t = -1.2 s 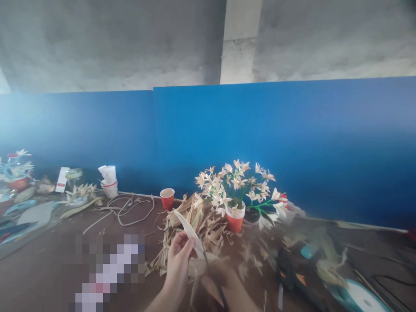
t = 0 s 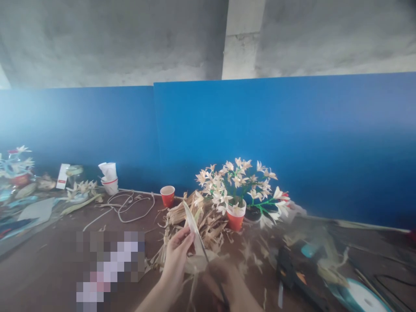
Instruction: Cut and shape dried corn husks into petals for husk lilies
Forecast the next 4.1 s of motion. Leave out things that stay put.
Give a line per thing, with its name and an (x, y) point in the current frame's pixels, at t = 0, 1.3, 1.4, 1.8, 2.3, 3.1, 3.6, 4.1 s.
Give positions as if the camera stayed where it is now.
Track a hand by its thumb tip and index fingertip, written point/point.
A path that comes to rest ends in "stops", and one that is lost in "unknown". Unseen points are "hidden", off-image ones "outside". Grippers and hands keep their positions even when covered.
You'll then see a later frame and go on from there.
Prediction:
pale corn husk strip: (193, 228) (197, 225) (197, 226) (198, 226) (198, 226) (192, 220) stops
left hand: (195, 233)/(194, 230) (198, 242)/(202, 231) (198, 242)/(202, 231) (196, 244)/(201, 231) (196, 243)/(201, 230) (193, 234)/(193, 226) stops
right hand: (199, 277)/(204, 279) (207, 272)/(208, 280) (207, 272)/(208, 280) (204, 275)/(207, 279) (204, 276)/(206, 278) (206, 276)/(213, 285) (206, 278)/(209, 283) (204, 279)/(210, 285)

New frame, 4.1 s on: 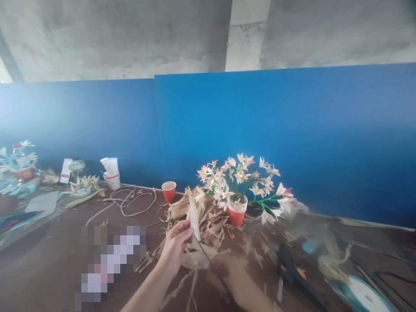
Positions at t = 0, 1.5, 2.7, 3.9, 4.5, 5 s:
pale corn husk strip: (194, 216) (187, 215) (186, 222) (200, 233) (204, 242) (194, 230)
dark scissors: (212, 264) (211, 262) (213, 266) (229, 244) (231, 250) (235, 263)
left hand: (194, 229)/(195, 223) (193, 227)/(188, 232) (195, 230)/(191, 234) (213, 245)/(208, 248) (216, 251)/(213, 251) (207, 241)/(205, 244)
right hand: (205, 273)/(210, 278) (204, 273)/(210, 279) (212, 260)/(209, 278) (221, 239)/(223, 247) (226, 246)/(226, 253) (225, 265)/(227, 262)

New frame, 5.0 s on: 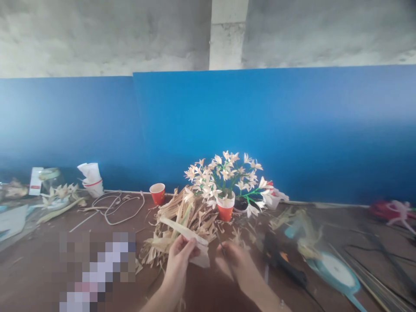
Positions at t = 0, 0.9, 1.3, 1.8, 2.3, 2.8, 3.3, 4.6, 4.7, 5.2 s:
pale corn husk strip: (184, 231) (182, 230) (190, 234) (193, 238) (193, 238) (193, 239) (194, 239) (179, 241) (182, 238) (184, 238)
dark scissors: (225, 257) (233, 280) (224, 274) (220, 270) (221, 273) (221, 274) (220, 274) (233, 279) (234, 277) (209, 261)
left hand: (197, 239)/(196, 243) (189, 235)/(185, 235) (200, 242)/(197, 241) (208, 248)/(206, 247) (208, 248)/(207, 246) (209, 248)/(207, 247) (206, 247)/(204, 245) (195, 240)/(194, 241) (194, 239)/(192, 237) (198, 240)/(196, 242)
right hand: (216, 260)/(218, 256) (226, 282)/(223, 277) (212, 278)/(212, 274) (208, 278)/(204, 268) (209, 272)/(205, 266) (208, 278)/(207, 275) (206, 286)/(212, 279) (222, 289)/(226, 283) (222, 281)/(226, 280) (198, 268)/(201, 268)

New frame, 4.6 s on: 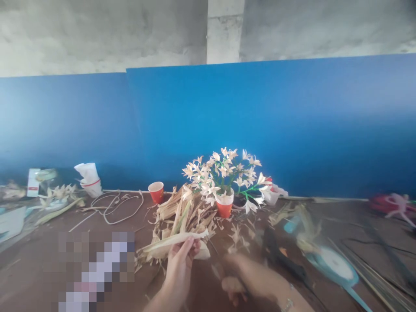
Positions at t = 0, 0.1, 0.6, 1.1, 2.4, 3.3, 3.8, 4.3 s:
pale corn husk strip: (178, 239) (181, 236) (183, 236) (179, 234) (177, 234) (173, 229) (173, 220) (173, 221)
dark scissors: (233, 276) (233, 273) (209, 258) (198, 249) (200, 250) (202, 249) (200, 257) (199, 257)
left hand: (194, 238)/(193, 238) (193, 236)/(191, 235) (197, 237)/(195, 239) (192, 233)/(191, 234) (187, 232)/(186, 238) (187, 231)/(184, 234) stops
right hand: (222, 286)/(225, 279) (221, 278)/(226, 276) (197, 265)/(200, 265) (187, 259)/(191, 260) (188, 255)/(193, 261) (189, 253)/(195, 260) (188, 259)/(194, 267) (187, 258)/(194, 266)

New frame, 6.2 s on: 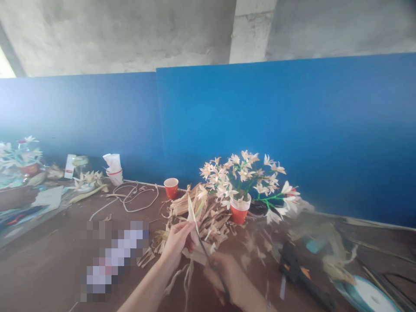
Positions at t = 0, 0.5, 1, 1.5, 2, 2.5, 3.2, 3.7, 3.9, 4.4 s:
pale corn husk strip: (192, 217) (193, 216) (191, 217) (192, 218) (192, 218) (191, 217) (189, 219) (190, 220) (190, 221) (184, 218)
dark scissors: (209, 260) (210, 260) (211, 266) (211, 266) (212, 265) (212, 265) (213, 263) (214, 262) (214, 262) (218, 262)
left hand: (196, 221)/(199, 225) (196, 222)/(199, 226) (195, 219)/(198, 226) (196, 220)/(199, 226) (196, 219)/(199, 226) (194, 219)/(199, 223) (195, 222)/(196, 225) (196, 224)/(198, 226) (196, 224)/(197, 223) (189, 219)/(191, 218)
right hand: (202, 268)/(210, 274) (203, 271)/(209, 275) (206, 265)/(207, 277) (202, 270)/(209, 278) (204, 265)/(214, 281) (208, 271)/(212, 278) (207, 263)/(209, 273) (206, 258)/(211, 274) (206, 259)/(210, 273) (208, 264)/(211, 267)

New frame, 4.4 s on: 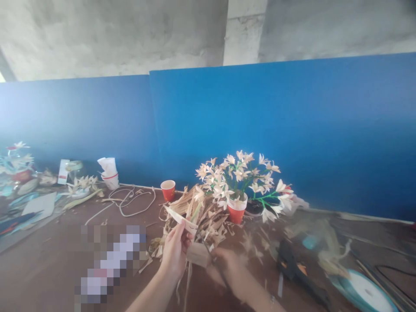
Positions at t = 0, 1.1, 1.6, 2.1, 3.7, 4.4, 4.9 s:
pale corn husk strip: (181, 220) (201, 232) (197, 230) (188, 226) (204, 239) (208, 244) (196, 233)
dark scissors: (216, 263) (226, 237) (226, 239) (218, 259) (227, 272) (238, 252) (238, 252)
left hand: (186, 221)/(189, 220) (210, 239)/(210, 243) (206, 235)/(204, 242) (197, 228)/(194, 233) (214, 243)/(213, 250) (217, 251)/(214, 256) (210, 239)/(207, 246)
right hand: (206, 265)/(209, 269) (212, 245)/(218, 242) (217, 246)/(219, 241) (208, 259)/(207, 260) (212, 274)/(215, 268) (225, 248)/(229, 250) (232, 254)/(232, 251)

